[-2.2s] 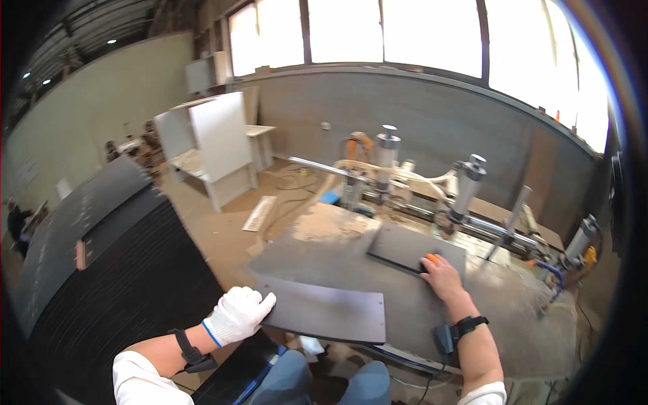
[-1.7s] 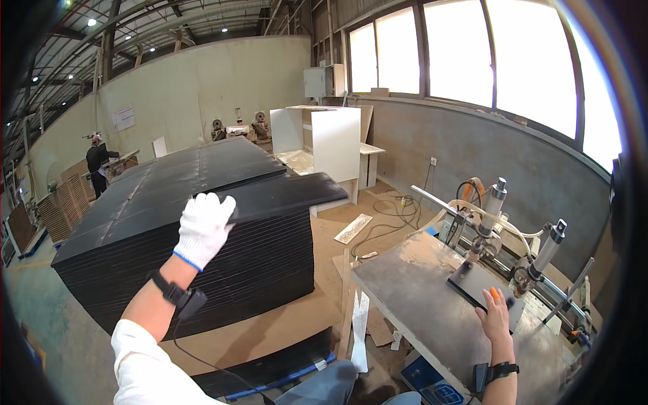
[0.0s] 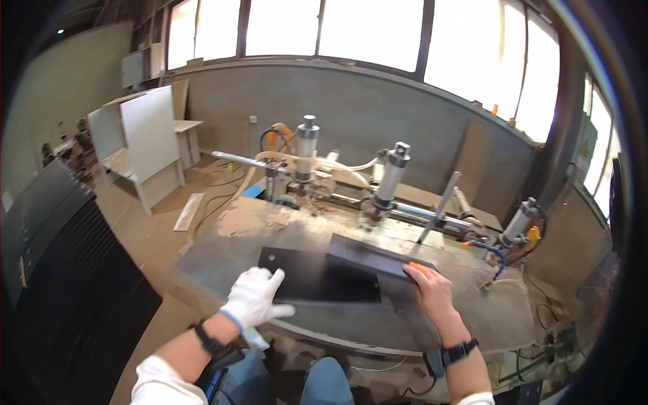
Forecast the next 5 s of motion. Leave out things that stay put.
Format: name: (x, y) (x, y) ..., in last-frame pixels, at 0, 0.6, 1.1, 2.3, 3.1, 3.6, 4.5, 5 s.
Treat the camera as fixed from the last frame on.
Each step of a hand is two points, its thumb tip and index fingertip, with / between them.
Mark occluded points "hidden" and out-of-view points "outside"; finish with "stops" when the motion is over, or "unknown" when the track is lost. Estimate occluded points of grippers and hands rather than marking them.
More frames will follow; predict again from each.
black rectangular panel: (49, 225) (49, 225) (49, 225) (71, 221) (50, 230) stops
black rectangular panel: (319, 276) (150, 369) stops
black rectangular panel: (380, 258) (326, 234) (323, 247) stops
left hand: (288, 309)/(277, 278) outside/(136, 392) (161, 397)/(138, 387) unknown
right hand: (418, 283)/(410, 270) (355, 255)/(351, 235) (440, 314)/(445, 295) (117, 181)/(115, 179) (92, 372)/(66, 331) outside/(95, 393) outside (408, 401)/(450, 388)

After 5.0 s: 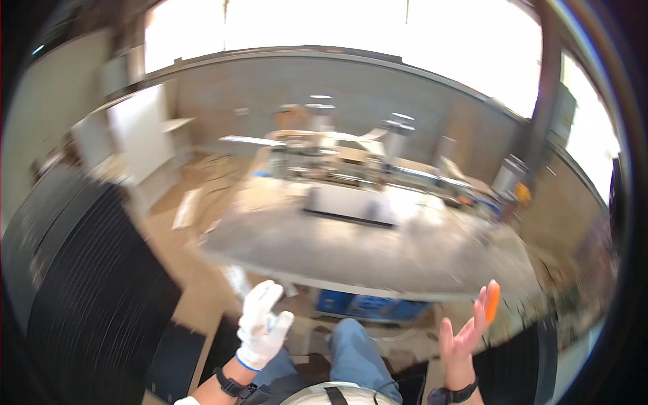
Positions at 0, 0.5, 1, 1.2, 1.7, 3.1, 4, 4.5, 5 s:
black rectangular panel: (350, 206) (353, 204) (364, 208) (345, 227) (219, 359) hidden (216, 382) hidden hidden
black rectangular panel: hidden (549, 355) (470, 261) (407, 234) (350, 203) (356, 203) (229, 303) (173, 362) (180, 358)
black rectangular panel: hidden hidden hidden hidden hidden (528, 332) (358, 205) (350, 204) (350, 204)
left hand: (288, 314)/(281, 290) (321, 218)/(314, 202) (334, 230)/(322, 220) (337, 274)/(324, 244) (192, 401)/(185, 384) (325, 232)/(317, 215) (198, 354)/(193, 337) (191, 403)/(171, 391) (217, 349)/(194, 331)
right hand: (451, 326)/(484, 300) (518, 388)/(544, 379) (489, 300)/(491, 284) (442, 257)/(438, 242) (379, 224)/(378, 210) (520, 362)/(530, 339) (362, 225)/(359, 211) (376, 231)/(370, 208) unknown

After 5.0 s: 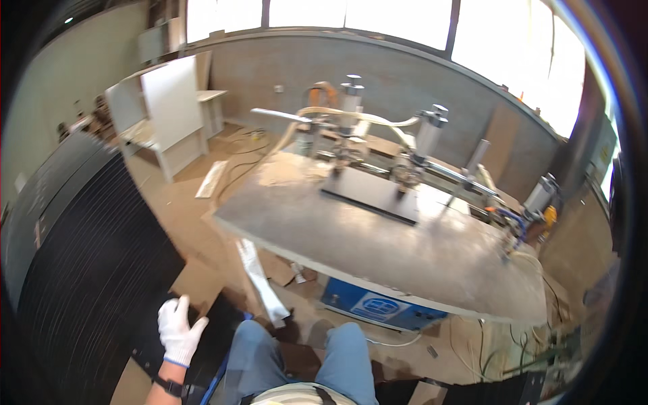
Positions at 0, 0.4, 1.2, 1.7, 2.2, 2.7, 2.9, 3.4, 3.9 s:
black rectangular panel: (371, 194) (371, 194) (237, 320) (160, 327) (162, 321) (162, 321) (162, 321) (162, 321) hidden
black rectangular panel: hidden (513, 319) (376, 196) (372, 195) (372, 195) (372, 195) (370, 197) (293, 256) (160, 329)
black rectangular panel: hidden hidden hidden hidden hidden (514, 302) (454, 233) (384, 201) (365, 192)
left hand: (204, 323)/(185, 301) (347, 207)/(337, 191) (188, 338)/(184, 318) (174, 368)/(145, 353) (225, 301)/(210, 274) (348, 206)/(336, 188) (350, 209)/(337, 191) (244, 290)/(243, 269) (157, 380)/(148, 362)

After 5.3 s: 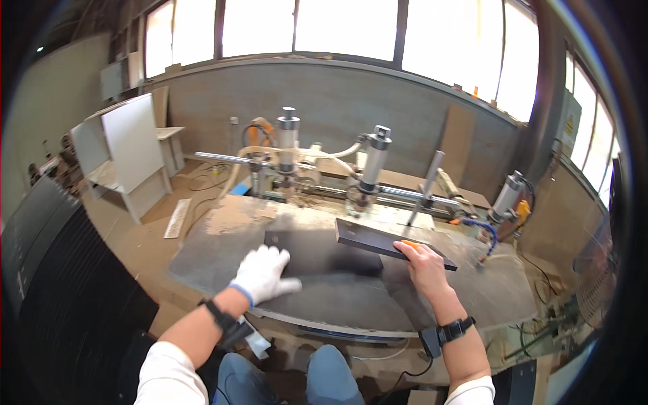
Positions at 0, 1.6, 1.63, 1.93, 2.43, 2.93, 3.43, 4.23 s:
black rectangular panel: (322, 253) hidden hidden (137, 366) (137, 366) hidden hidden hidden
black rectangular panel: (390, 244) (331, 228) (331, 228) (331, 228) (219, 300) (128, 376) stops
black rectangular panel: hidden (505, 374) (502, 368) (432, 265) (335, 229) (326, 222) (326, 222) (320, 240)
left hand: (292, 285)/(281, 259) (296, 249)/(288, 228) (301, 241)/(292, 221) (305, 244)/(289, 227) (199, 347)/(192, 327) outside (171, 370)/(146, 345) (304, 266)/(289, 243)
right hand: (409, 261)/(400, 245) outside/(505, 385) (491, 401)/(501, 379) (454, 292)/(447, 274) (338, 252)/(335, 235) (334, 245)/(330, 222) outside/(534, 394) (419, 269)/(406, 254)

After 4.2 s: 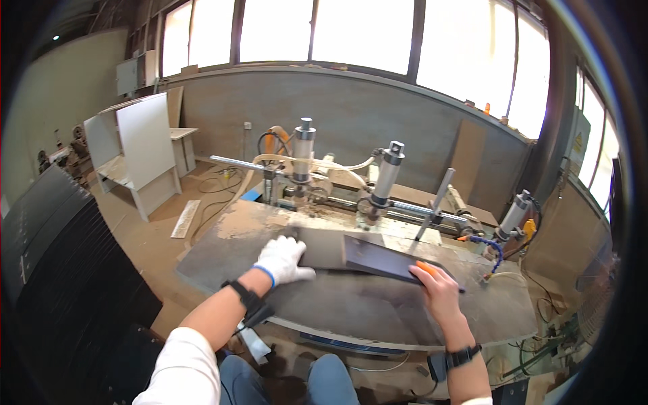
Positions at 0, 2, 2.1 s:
black rectangular panel: (329, 250) (138, 363) (138, 363)
black rectangular panel: (395, 263) (341, 241) (341, 241)
black rectangular panel: hidden (442, 282) (429, 272)
left hand: (313, 275)/(299, 251) (315, 252)/(302, 236) (314, 251)/(300, 235)
right hand: (425, 283)/(414, 269) (466, 315)/(461, 297) (454, 302)/(447, 284)

